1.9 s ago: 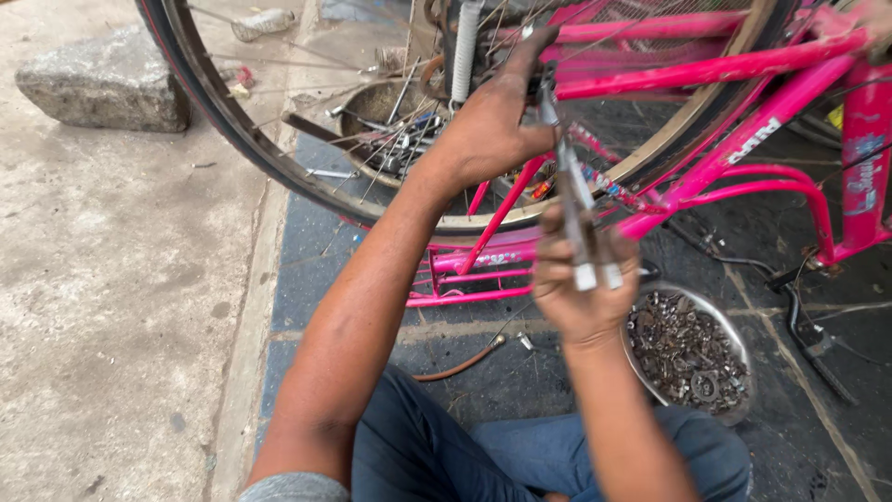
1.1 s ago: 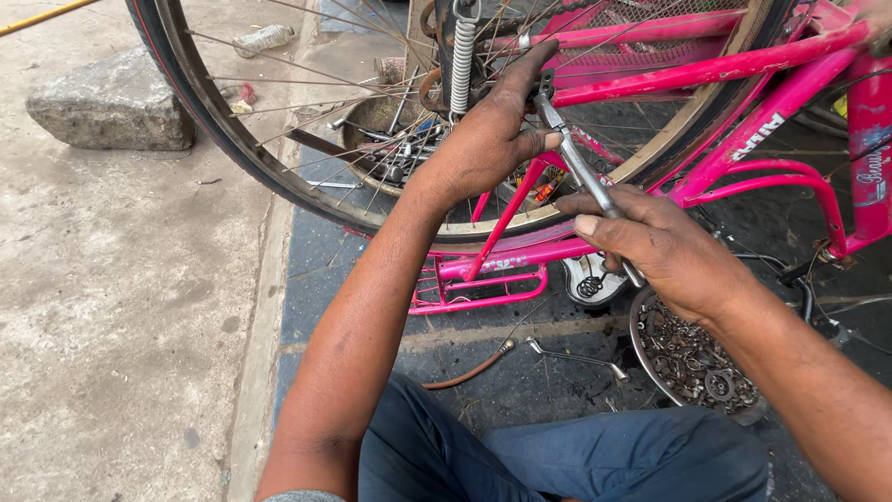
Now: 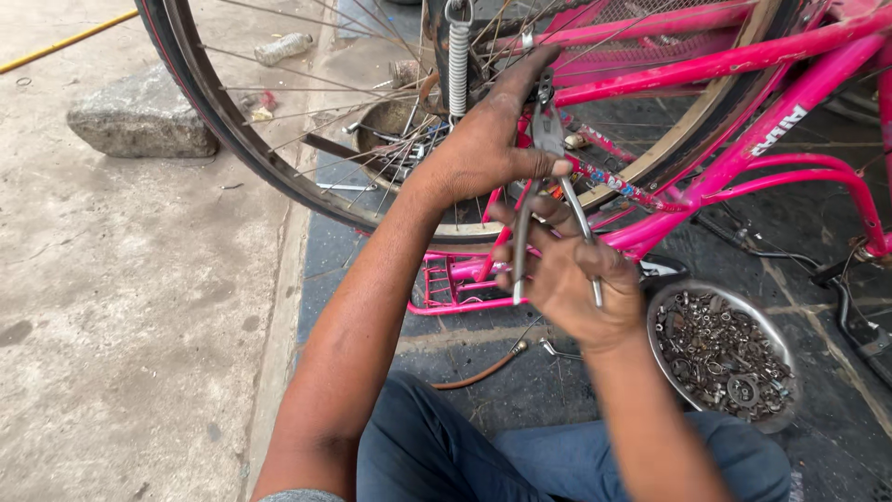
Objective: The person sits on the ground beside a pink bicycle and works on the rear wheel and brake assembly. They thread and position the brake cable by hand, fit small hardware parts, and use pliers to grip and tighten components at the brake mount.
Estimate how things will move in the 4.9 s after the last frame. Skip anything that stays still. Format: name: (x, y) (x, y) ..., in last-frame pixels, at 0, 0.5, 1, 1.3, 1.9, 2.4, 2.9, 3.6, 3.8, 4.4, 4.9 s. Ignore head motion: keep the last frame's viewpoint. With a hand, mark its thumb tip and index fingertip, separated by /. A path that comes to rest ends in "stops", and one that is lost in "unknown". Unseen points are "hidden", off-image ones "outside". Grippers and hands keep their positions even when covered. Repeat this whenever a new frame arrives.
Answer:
steel pliers: (551, 174) (574, 178) (579, 178) (579, 180) (561, 188) (572, 180) (551, 188) (566, 182) (557, 179) (566, 195) (568, 183)
left hand: (567, 175)/(550, 39) (562, 168)/(553, 43) (560, 158)/(550, 43) (567, 173)/(549, 41) (559, 168)/(547, 45) (576, 161)/(546, 41) (568, 168)/(544, 40) (576, 158)/(544, 45) (572, 151)/(544, 42) (526, 149)/(541, 46) (531, 139)/(539, 45)
right hand: (585, 253)/(534, 207) (590, 234)/(551, 194) (582, 222)/(559, 197) (580, 226)/(558, 218) (584, 249)/(540, 215) (585, 219)/(558, 215) (566, 240)/(530, 218) (576, 217)/(549, 220) (600, 213)/(567, 220) (584, 265)/(541, 219) (570, 246)/(544, 209)

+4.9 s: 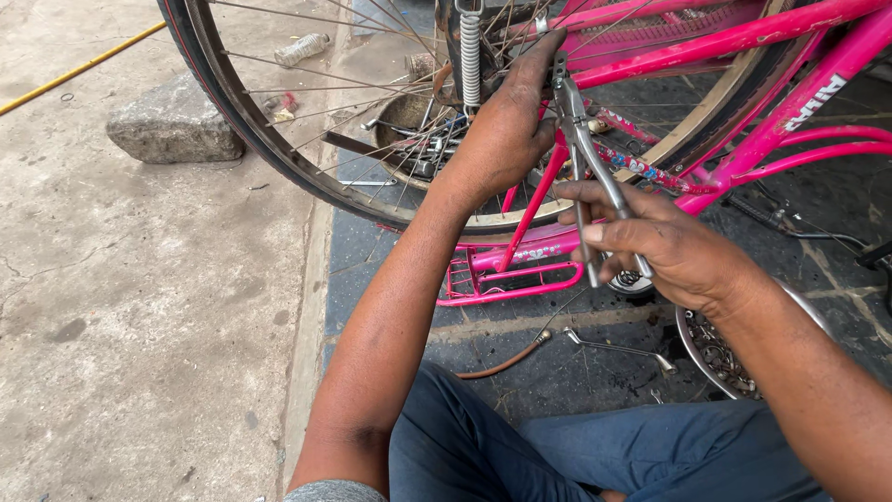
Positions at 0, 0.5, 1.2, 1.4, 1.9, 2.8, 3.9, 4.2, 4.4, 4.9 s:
steel pliers: (588, 167) (579, 167) (590, 160) (595, 159) (559, 186) (580, 164) (588, 161) (575, 164) (591, 163) (649, 49)
left hand: (549, 124)/(555, 28) (569, 131)/(559, 22) (571, 128)/(564, 24) (579, 129)/(566, 23) (591, 154)/(561, 30) (592, 151)/(563, 23) (584, 133)/(563, 21) (586, 141)/(558, 24) (568, 117)/(548, 19) (538, 106)/(514, 1)
right hand: (592, 231)/(565, 194) (595, 218)/(563, 213) (594, 222)/(563, 191) (602, 202)/(570, 193) (594, 216)/(550, 208) (618, 197)/(583, 200) (624, 190)/(581, 193) (612, 212)/(566, 200) (575, 227)/(576, 213) (657, 127)/(678, 109)

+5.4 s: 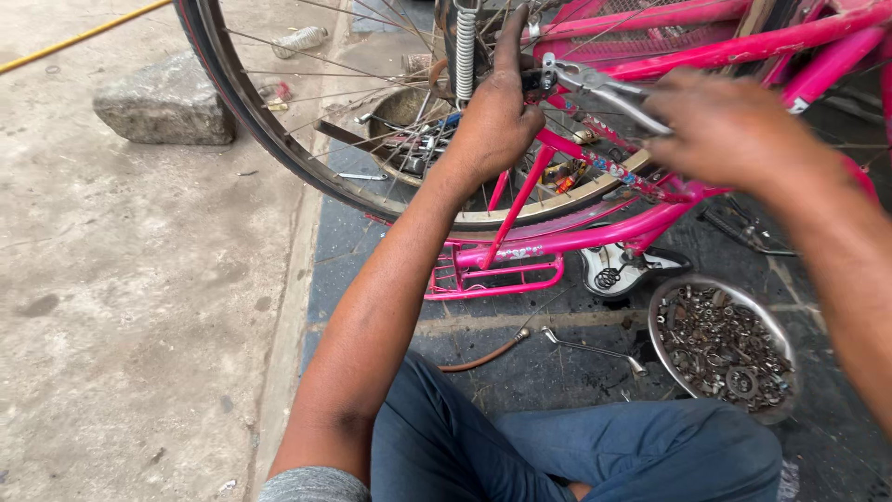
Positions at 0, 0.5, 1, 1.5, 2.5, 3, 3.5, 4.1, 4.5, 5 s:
steel pliers: (617, 96) (706, 17) (652, 53) (694, 30) (554, 206) (549, 169) (546, 170) (563, 165) (550, 167) (546, 166)
left hand: (530, 111)/(512, 6) (530, 114)/(512, 5) (525, 116)/(514, 8) (523, 117)/(511, 11) (556, 181)/(527, 179) (558, 133)/(548, 152) (570, 122)/(566, 136) (575, 127)/(580, 134) (571, 126)/(574, 131) (537, 98)/(536, 40)
right hand: (658, 149)/(658, 108) (686, 85)/(681, 65) (673, 111)/(666, 107) (679, 96)/(672, 60) (559, 265)/(537, 251) (576, 221)/(530, 201) (570, 218)/(529, 216) (612, 233)/(569, 225) (519, 265)/(552, 226) (511, 246)/(535, 226)

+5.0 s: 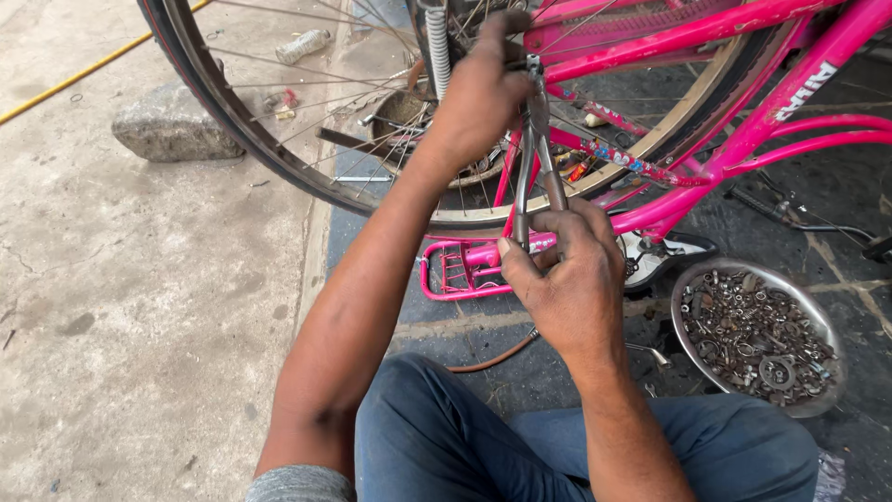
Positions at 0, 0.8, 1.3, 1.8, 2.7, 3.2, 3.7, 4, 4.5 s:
steel pliers: (538, 158) (531, 194) (554, 159) (555, 162) (563, 159) (536, 169) (558, 156) (559, 155) (542, 161)
left hand: (527, 85)/(522, 22) (533, 116)/(526, 23) (536, 104)/(527, 21) (535, 121)/(529, 21) (552, 125)/(537, 19) (565, 146)/(538, 25) (559, 130)/(543, 28) (558, 123)/(545, 29) (561, 139)/(539, 30)
right hand: (506, 245)/(531, 222) (533, 272)/(508, 221) (556, 234)/(529, 188) (592, 221)/(555, 213) (574, 221)/(544, 194) (571, 234)/(524, 189) (560, 221)/(531, 180) (565, 207)/(538, 182) (586, 209)/(551, 203)

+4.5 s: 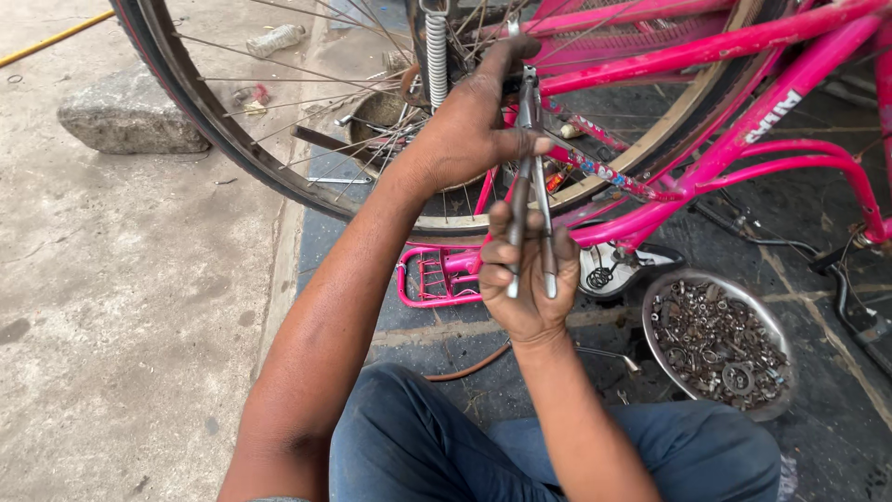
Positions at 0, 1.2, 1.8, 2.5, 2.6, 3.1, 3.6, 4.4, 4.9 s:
steel pliers: (531, 173) (531, 176) (547, 165) (557, 180) (549, 180) (550, 166) (552, 170) (535, 193) (519, 229)
left hand: (548, 151)/(530, 42) (553, 158)/(533, 37) (544, 140)/(539, 39) (544, 150)/(534, 36) (543, 148)/(534, 37) (541, 139)/(537, 36) (552, 163)/(529, 35) (501, 138)/(487, 128) unknown
right hand: (573, 222)/(539, 214) (556, 233)/(535, 228) (562, 217)/(523, 193) (567, 264)/(530, 210) (564, 267)/(525, 208) (550, 234)/(530, 193) (598, 235)/(554, 219) (540, 247)/(503, 205) (502, 306)/(476, 257)

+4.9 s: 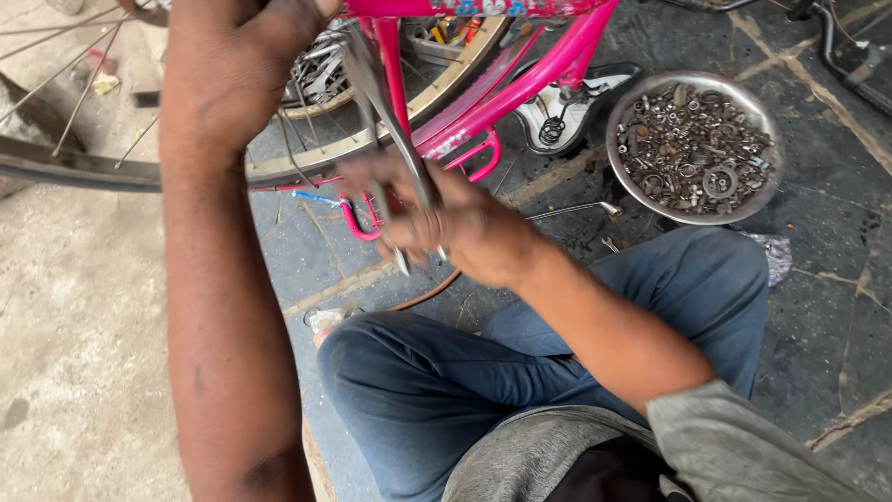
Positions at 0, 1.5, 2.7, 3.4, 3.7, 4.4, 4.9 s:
steel pliers: (390, 128) (381, 25) (385, 18) (376, 23) (377, 46) (367, 22) (379, 19)
right hand: (402, 234)/(361, 181) (435, 103)/(380, 80) (419, 121)/(389, 75) (455, 82)/(411, 87) (451, 105)/(392, 105) (434, 89)/(367, 68) (468, 71)/(428, 90)

